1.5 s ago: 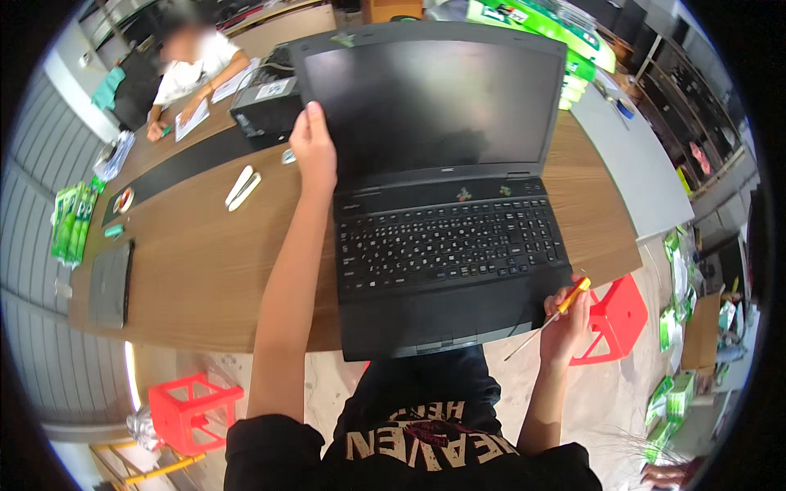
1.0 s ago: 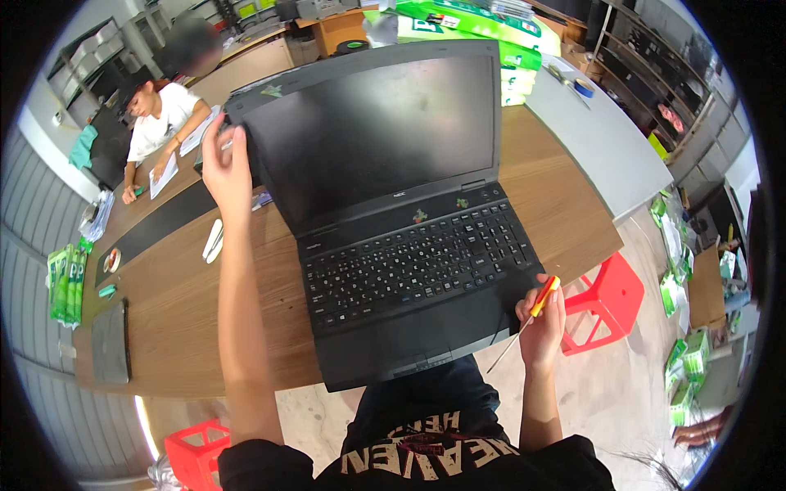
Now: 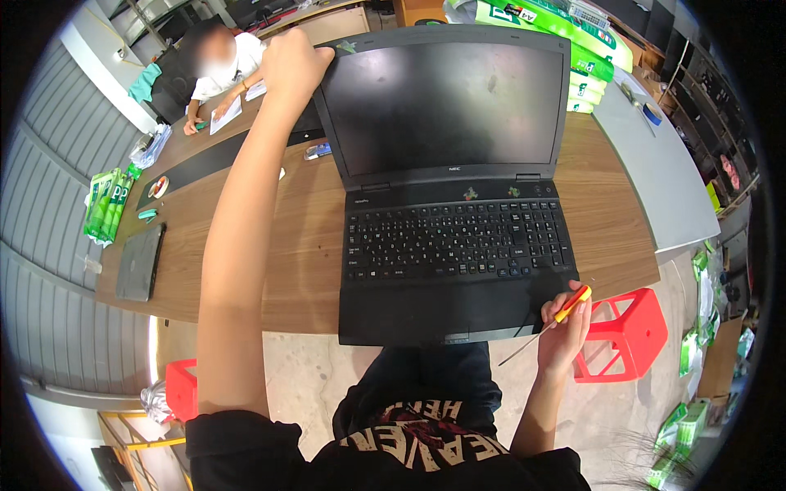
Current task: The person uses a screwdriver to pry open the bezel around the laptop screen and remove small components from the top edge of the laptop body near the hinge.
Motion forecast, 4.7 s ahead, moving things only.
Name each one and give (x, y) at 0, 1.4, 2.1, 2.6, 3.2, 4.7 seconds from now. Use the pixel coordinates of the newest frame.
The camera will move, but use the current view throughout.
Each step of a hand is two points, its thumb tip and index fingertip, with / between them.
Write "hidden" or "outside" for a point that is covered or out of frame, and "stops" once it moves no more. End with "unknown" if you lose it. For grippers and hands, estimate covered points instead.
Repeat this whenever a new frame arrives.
black laptop: (452, 194) (454, 194) (440, 189) (426, 185) stops
red and yellow screwdriver: hidden (558, 316) (390, 109) (354, 92) (360, 94) (373, 94)
left hand: (321, 51)/(301, 50) (313, 43)/(303, 50) (318, 69)/(324, 58) (314, 70)/(322, 56) (317, 67)/(323, 53) (324, 66)/(323, 57)

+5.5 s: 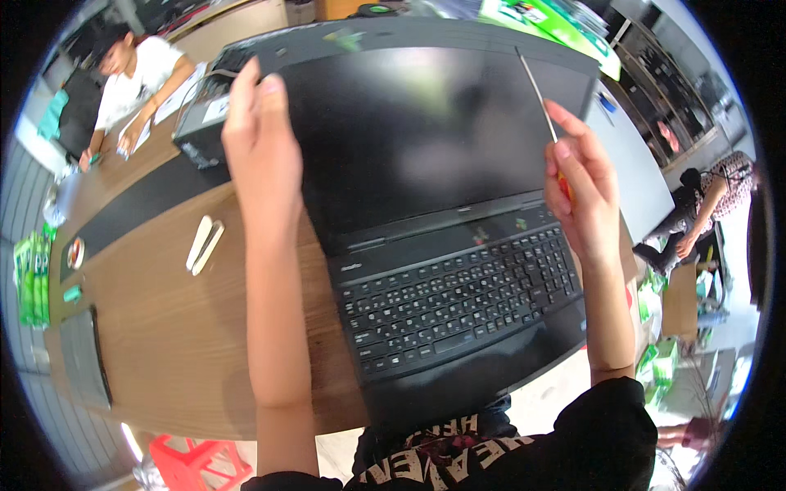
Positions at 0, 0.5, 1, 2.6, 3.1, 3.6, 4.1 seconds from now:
black laptop: (436, 231) (467, 230) (447, 229) (458, 230) stops
red and yellow screwdriver: (555, 141) (594, 141) (597, 128) (603, 143) (585, 241) (631, 254) (513, 161)
left hand: (272, 80)/(259, 57) (571, 48)/(574, 28) (574, 54)/(552, 37) (597, 140)/(605, 129) (545, 156)/(540, 168) (629, 244)/(644, 213) (278, 94)/(237, 60)
right hand: (560, 145)/(547, 107) (596, 143)/(594, 108) (600, 140)/(594, 107) (607, 145)/(614, 115) (584, 244)/(572, 215) (636, 253)/(625, 208) (517, 171)/(503, 121)

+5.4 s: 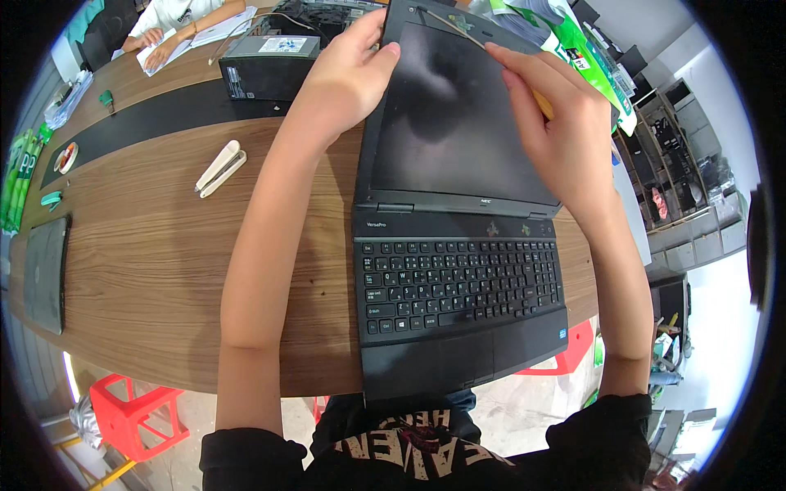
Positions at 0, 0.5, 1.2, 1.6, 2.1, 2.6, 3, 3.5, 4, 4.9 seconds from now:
red and yellow screwdriver: (508, 68) (502, 67) (502, 69) (502, 60) (465, 25) (477, 17) (466, 16) (458, 52) (460, 13) hidden
right hand: (515, 80)/(500, 56) (508, 78)/(491, 55) (507, 82)/(492, 57) (513, 77)/(491, 51) (526, 79)/(524, 70) (504, 27)/(501, 25) (496, 51)/(508, 50) (462, 66)/(446, 46) (441, 17)/(493, 11) (415, 12)/outside

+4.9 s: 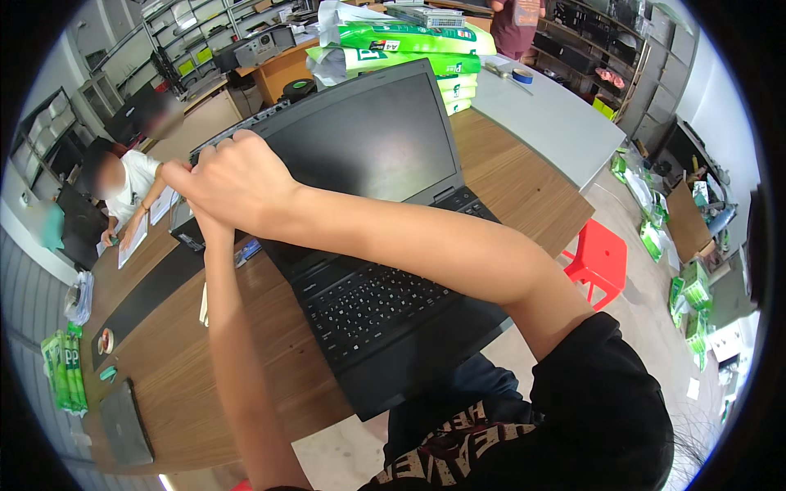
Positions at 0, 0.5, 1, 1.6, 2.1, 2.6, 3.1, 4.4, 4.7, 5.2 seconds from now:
red and yellow screwdriver: hidden hidden hidden hidden (207, 171) (221, 166) (199, 160) (184, 180) (184, 170) (186, 173)
left hand: (218, 171)/(215, 166) (219, 169)/(215, 164) (229, 167)/(223, 163) (228, 170)/(223, 168) (224, 167)/(218, 157) (223, 158)/(214, 149) (222, 155)/(220, 148) (224, 156)/(218, 148) (225, 153)/(215, 149) (227, 151)/(212, 145)
right hand: (197, 187)/(192, 166) (208, 203)/(196, 192) (176, 204)/(174, 164) (222, 200)/(208, 184) (216, 186)/(213, 159) (235, 172)/(215, 164) (193, 159)/(175, 150) (187, 183)/(161, 163) (193, 176)/(172, 166) (194, 170)/(186, 165)

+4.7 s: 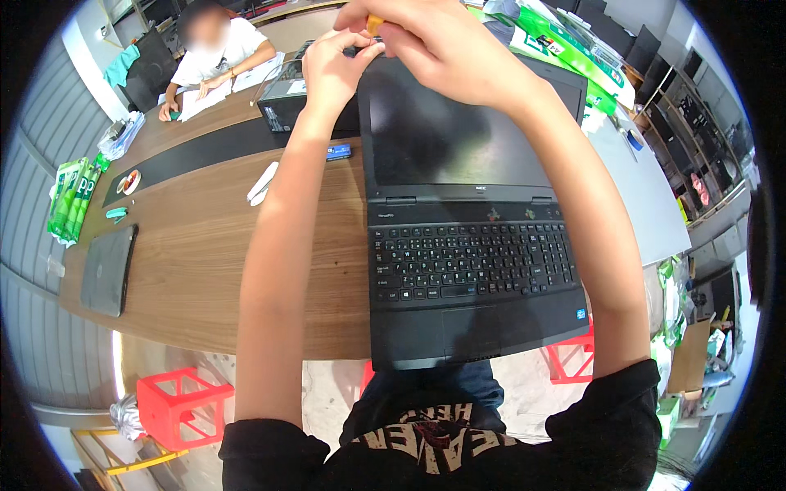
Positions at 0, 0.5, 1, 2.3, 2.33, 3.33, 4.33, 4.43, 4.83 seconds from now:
red and yellow screwdriver: (372, 27) (380, 28) (375, 23) (371, 33) (370, 33) (370, 39) (631, 290) (636, 293) (641, 311)
left hand: (375, 48)/(366, 40) (379, 48)/(365, 35) (366, 52)/(361, 38) (366, 55)/(362, 40) (364, 55)/(360, 40) (360, 54)/(361, 42) (331, 262)/(329, 256) (332, 262)/(330, 256) (327, 247)/(331, 243)
right hand: (378, 38)/(361, 15) (392, 31)/(384, 22) (368, 28)/(382, 23) (389, 41)/(364, 17) (388, 44)/(363, 18) (391, 47)/(353, 20) (654, 313)/(660, 295) (656, 319)/(663, 302) (658, 325)/(663, 310)

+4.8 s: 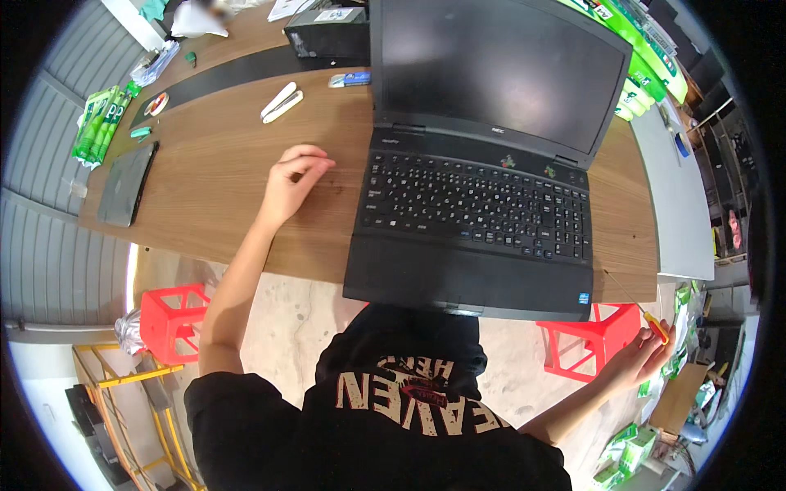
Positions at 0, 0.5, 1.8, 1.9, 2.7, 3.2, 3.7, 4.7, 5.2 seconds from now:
red and yellow screwdriver: (648, 319) (684, 192) (679, 107) (679, 106) (671, 93) (665, 62) (661, 72) (668, 75) (673, 71)
left hand: (325, 168)/(330, 165) (581, 32)/(586, 20) (614, 54)/(603, 29) (612, 52)/(603, 29) (617, 53)/(631, 34) (617, 52)/(615, 49) (616, 53)/(617, 51) (614, 58)/(609, 34) (615, 60)/(609, 35)
right hand: (662, 342)/(671, 327) (708, 200)/(702, 188) (700, 104)/(671, 98) (699, 101)/(671, 97) (665, 74)/(652, 62) (653, 49)/(650, 41) (657, 73)/(673, 81) (672, 73)/(680, 62) (678, 78)/(679, 68)

